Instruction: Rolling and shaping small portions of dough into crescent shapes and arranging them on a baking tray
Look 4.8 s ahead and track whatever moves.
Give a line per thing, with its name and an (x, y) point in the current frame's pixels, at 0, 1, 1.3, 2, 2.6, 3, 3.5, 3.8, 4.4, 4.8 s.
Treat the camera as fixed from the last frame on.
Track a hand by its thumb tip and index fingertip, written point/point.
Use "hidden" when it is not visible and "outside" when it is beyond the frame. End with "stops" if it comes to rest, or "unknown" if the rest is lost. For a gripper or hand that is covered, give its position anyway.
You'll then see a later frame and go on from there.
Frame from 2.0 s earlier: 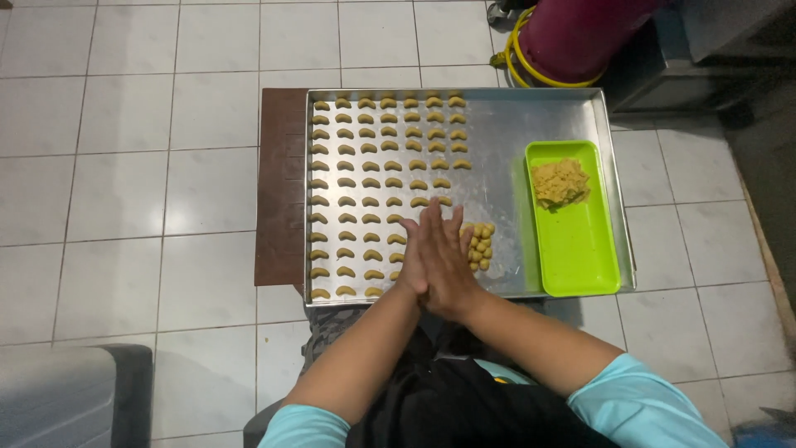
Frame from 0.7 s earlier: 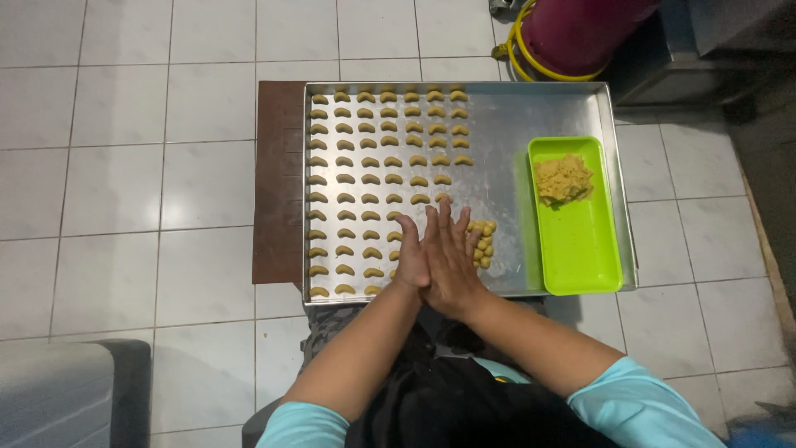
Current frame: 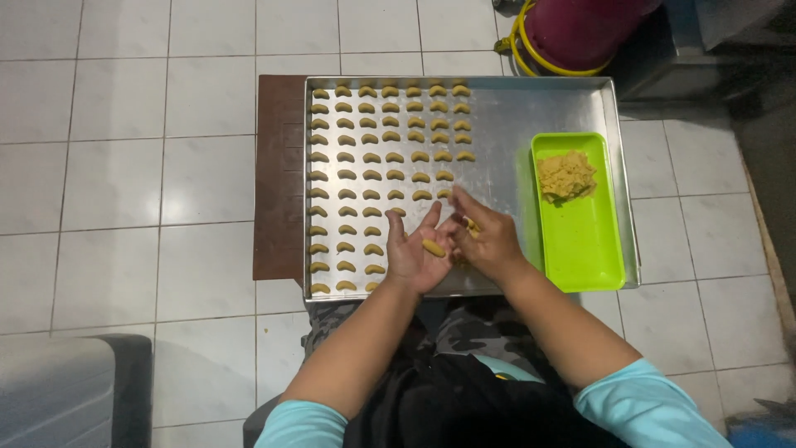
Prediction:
small yellow dough piece: (433, 248) (447, 234) (471, 175) stops
left hand: (384, 216)/(436, 205) (415, 206)/(434, 203) (396, 196)/(416, 192) (399, 197)/(419, 191) (418, 200)/(451, 196) (403, 212)/(468, 207) (390, 217)/(451, 218) (404, 216)/(481, 218) (401, 271)/(435, 214) (412, 205)/(484, 205)
right hand: (446, 230)/(455, 193) (444, 237)/(446, 228) (472, 179)/(475, 170) (468, 227)/(467, 219) (433, 254)/(435, 244) (425, 283)/(421, 214) (419, 331)/(408, 242) (418, 255)/(437, 182) (418, 261)/(431, 201) (423, 253)/(440, 191)

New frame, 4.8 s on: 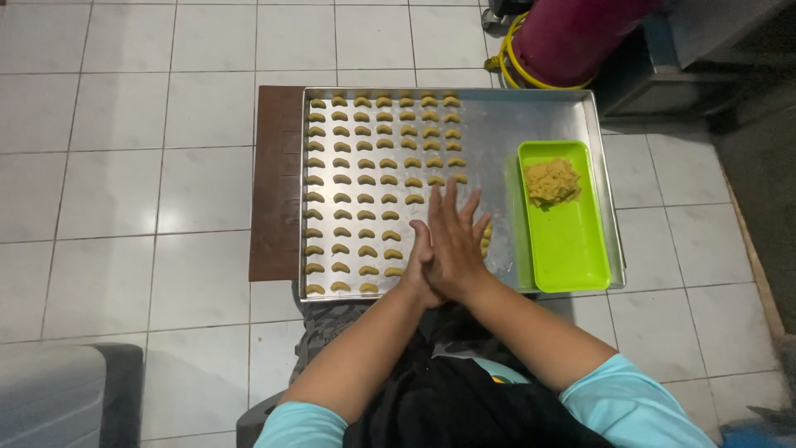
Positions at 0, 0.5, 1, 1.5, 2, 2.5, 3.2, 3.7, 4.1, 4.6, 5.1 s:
left hand: (407, 204)/(475, 204) (393, 223)/(456, 231) (396, 194)/(471, 199) (404, 201)/(453, 199) (383, 213)/(455, 206) (394, 220)/(459, 211) (402, 209)/(460, 201) (399, 209)/(438, 204) (399, 209)/(458, 204) (391, 203)/(451, 195) (395, 205)/(447, 200)
right hand: (416, 248)/(433, 190) (434, 223)/(462, 175) (407, 259)/(429, 195) (405, 282)/(418, 216) (465, 240)/(448, 184) (442, 247)/(458, 191) (406, 293)/(414, 218) (411, 292)/(417, 221) (404, 288)/(410, 220) (407, 275)/(417, 212) (407, 293)/(412, 221)

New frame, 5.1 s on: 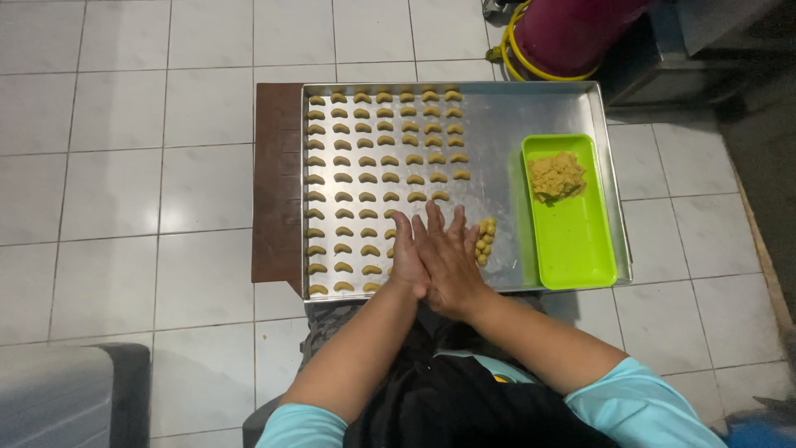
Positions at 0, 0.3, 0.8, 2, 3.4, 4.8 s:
small yellow dough piece: hidden hidden hidden hidden (447, 239) (469, 216)
left hand: (396, 205)/(450, 198) (402, 225)/(464, 216) (397, 219)/(451, 209) (396, 223)/(446, 206) (401, 216)/(457, 211) (425, 202)/(434, 201)
right hand: (410, 294)/(414, 219) (435, 233)/(454, 178) (408, 264)/(431, 198) (447, 225)/(475, 177) (460, 221)/(473, 177) (469, 222)/(470, 213)

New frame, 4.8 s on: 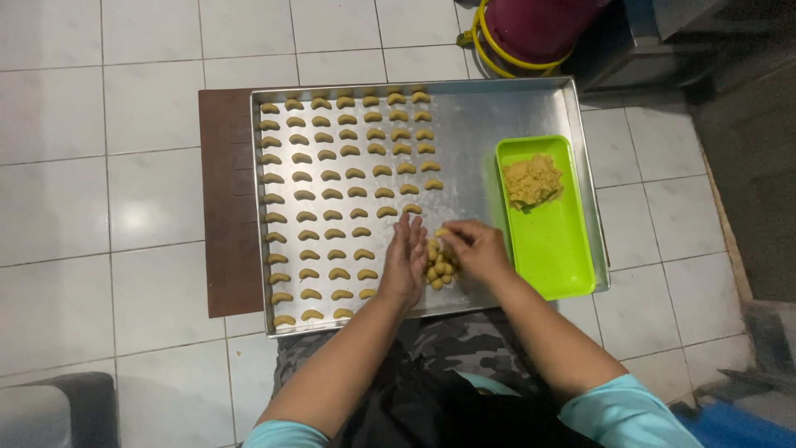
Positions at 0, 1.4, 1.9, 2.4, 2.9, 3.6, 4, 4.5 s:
small yellow dough piece: (442, 233) (435, 212) stops
small yellow dough piece: hidden (417, 271) (426, 282) (437, 295) hidden hidden hidden hidden
left hand: (393, 221)/(405, 214) (394, 226)/(438, 217) (349, 243)/(427, 216) (360, 254)/(441, 229) (368, 256)/(453, 237) (393, 239)/(463, 230) (378, 244)/(468, 235) (370, 238)/(456, 234)
right hand: (442, 235)/(443, 225) (411, 279)/(412, 268) (407, 294)/(419, 227) (430, 274)/(455, 206) (434, 279)/(458, 209) (398, 332)/(408, 241) (418, 287)/(436, 212) (403, 308)/(416, 225)

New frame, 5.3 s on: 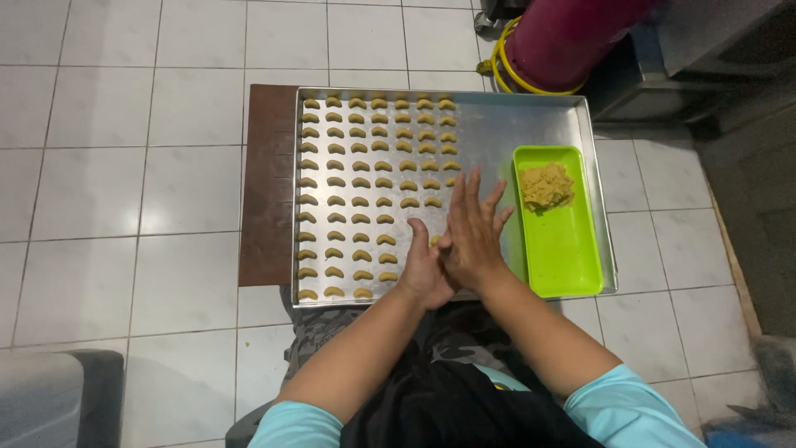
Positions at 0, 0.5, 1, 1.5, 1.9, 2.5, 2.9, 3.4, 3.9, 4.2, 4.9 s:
left hand: (402, 214)/(470, 221) (412, 207)/(465, 193) (406, 207)/(470, 198) (400, 210)/(454, 200) (391, 221)/(471, 219) (400, 229)/(462, 209) (402, 248)/(460, 205) (403, 225)/(454, 207) (402, 233)/(443, 214) (398, 217)/(458, 200) (404, 228)/(442, 217)
right hand: (434, 245)/(460, 177) (411, 264)/(436, 199) (406, 290)/(423, 219) (409, 289)/(425, 218) (436, 261)/(447, 194) (448, 244)/(469, 189) (444, 240)/(467, 197) (449, 251)/(468, 197) (453, 227)/(476, 187) (433, 235)/(465, 189) (430, 267)/(435, 250)

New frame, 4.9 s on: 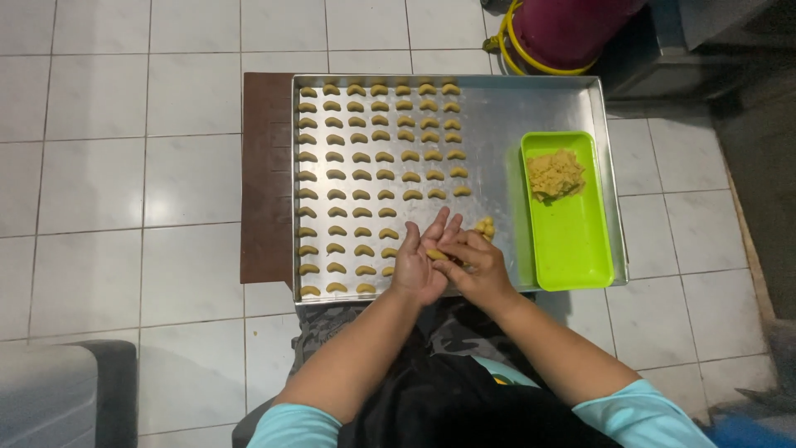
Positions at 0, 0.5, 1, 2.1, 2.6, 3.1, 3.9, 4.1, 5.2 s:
small yellow dough piece: (437, 254) (430, 256) (415, 217) stops
small yellow dough piece: hidden hidden hidden (434, 249) hidden hidden hidden hidden (448, 275)
left hand: (405, 222)/(445, 209) (417, 222)/(433, 216) (354, 199)/(367, 192) (419, 208)/(459, 207) (384, 220)/(447, 208) (381, 220)/(455, 204) (390, 209)/(470, 204) (403, 214)/(459, 232) (392, 217)/(464, 203)
right hand: (433, 264)/(438, 246) (429, 258)/(428, 250) (416, 220)/(420, 211) (425, 257)/(429, 242) (419, 306)/(422, 231) (438, 253)/(465, 197) (419, 288)/(441, 220) (431, 248)/(455, 187) (437, 274)/(452, 215)

